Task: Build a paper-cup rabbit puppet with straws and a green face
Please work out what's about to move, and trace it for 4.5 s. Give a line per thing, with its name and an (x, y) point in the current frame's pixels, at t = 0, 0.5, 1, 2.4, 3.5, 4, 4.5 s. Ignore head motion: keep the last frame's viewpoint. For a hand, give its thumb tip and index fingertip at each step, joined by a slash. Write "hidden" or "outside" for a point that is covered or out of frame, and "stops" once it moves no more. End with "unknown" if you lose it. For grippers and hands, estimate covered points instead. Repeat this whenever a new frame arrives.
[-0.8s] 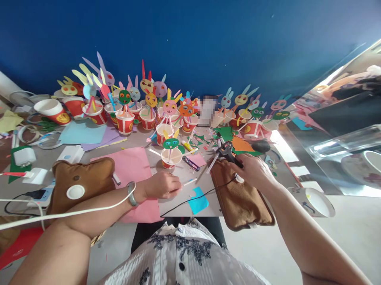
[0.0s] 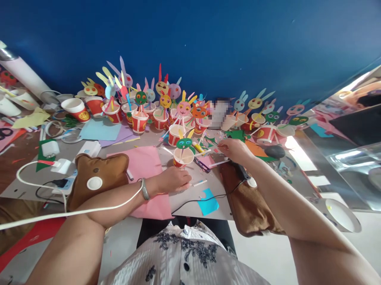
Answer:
paper-cup rabbit puppet with green face and yellow ears: (184, 155) (184, 155) (184, 155) (177, 146) (178, 150) stops
left hand: (189, 184)/(185, 182) (188, 182)/(184, 183) (187, 181)/(184, 182) (177, 155)/(177, 158) (179, 159)/(178, 160) (180, 160)/(179, 160) (180, 160)/(182, 157)
right hand: (220, 148)/(218, 149) (212, 140)/(214, 139) (215, 138)/(213, 135) (190, 157)/(194, 157) (212, 145)/(204, 143) (224, 143)/(219, 142) (208, 141)/(209, 141)

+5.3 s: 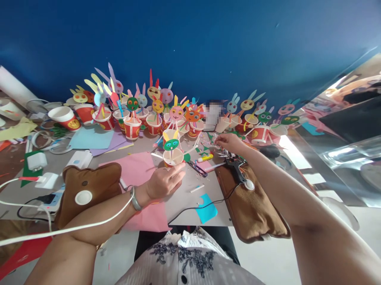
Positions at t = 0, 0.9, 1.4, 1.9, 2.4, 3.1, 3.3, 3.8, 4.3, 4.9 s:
yellow glue stick: (205, 158) (205, 158) (205, 158) (205, 158) (202, 160) (216, 185) (216, 191) (198, 193) (192, 192) (209, 181)
small pink paper cutout: (215, 143) (190, 182) (193, 187) (187, 187) (188, 184) stops
left hand: (181, 178)/(185, 173) (192, 184)/(189, 185) (194, 187)/(188, 190) (189, 184)/(185, 188) (189, 186)/(188, 187) (188, 187)/(187, 185) (188, 185)/(186, 182) (190, 185)/(188, 182) (193, 185)/(190, 186) (194, 184)/(189, 188)
right hand: (216, 142)/(216, 144) (191, 182)/(193, 185) (195, 187)/(195, 191) (189, 190)/(188, 190) (203, 156)/(202, 156) (209, 181)/(208, 175) (208, 185)/(210, 182) (197, 187)/(197, 183) (193, 187)/(192, 183) (206, 177)/(207, 170)

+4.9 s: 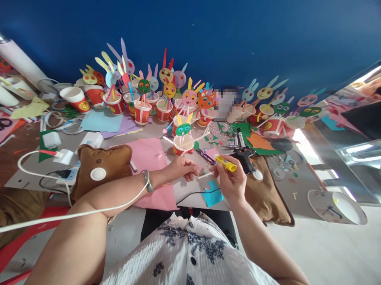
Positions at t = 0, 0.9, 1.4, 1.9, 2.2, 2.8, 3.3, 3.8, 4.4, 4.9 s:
yellow glue stick: (226, 163) (217, 172) (217, 185) (219, 184) (221, 179) (220, 163) (214, 168) (212, 164) (210, 163) (211, 160)
small pink paper cutout: (198, 168) (199, 169) (202, 175) (203, 174) (202, 172) (201, 166) (196, 161) (197, 161) (197, 160) (201, 163)
left hand: (205, 169)/(198, 174) (203, 174)/(199, 169) (204, 174)/(200, 175) (200, 175)/(200, 176) (201, 173)/(200, 174) (205, 167)/(202, 167) (200, 160)/(195, 163) (203, 161)/(199, 163) (204, 162)/(199, 162) (205, 166)/(199, 169)
right hand: (217, 164)/(218, 157) (205, 174)/(210, 168) (202, 181)/(206, 183) (204, 180)/(209, 186) (204, 178)/(212, 175) (202, 168)/(213, 159) (205, 169)/(207, 162) (206, 164)/(205, 160) (205, 163)/(204, 159) (206, 160)/(205, 157)

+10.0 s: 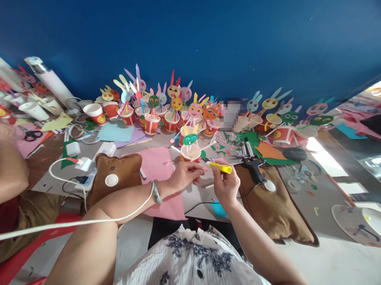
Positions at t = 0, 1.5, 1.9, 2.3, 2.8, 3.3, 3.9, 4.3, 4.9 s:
yellow glue stick: (220, 167) (225, 172) (223, 171) (219, 169) (224, 172) (222, 174) (218, 170) (219, 170) (212, 171)

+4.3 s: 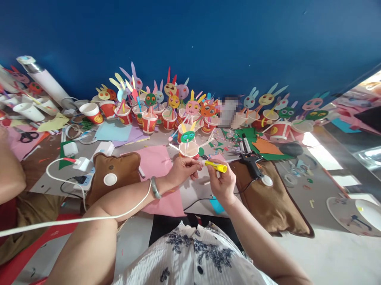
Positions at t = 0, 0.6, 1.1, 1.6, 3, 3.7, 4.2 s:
yellow glue stick: (215, 165) (210, 167) (199, 174) (202, 172) stops
small pink paper cutout: (202, 162) (200, 160) (202, 162) (208, 174) (212, 141) stops
left hand: (205, 166)/(203, 169) (203, 161)/(200, 166) (202, 162)/(201, 167) (210, 175)/(208, 179) (194, 166)/(197, 160) stops
right hand: (209, 166)/(209, 162) (208, 168)/(206, 161) (207, 175)/(199, 168) (209, 173)/(207, 170) (211, 141)/(216, 144) (208, 140)/(215, 142) (208, 140)/(213, 137)

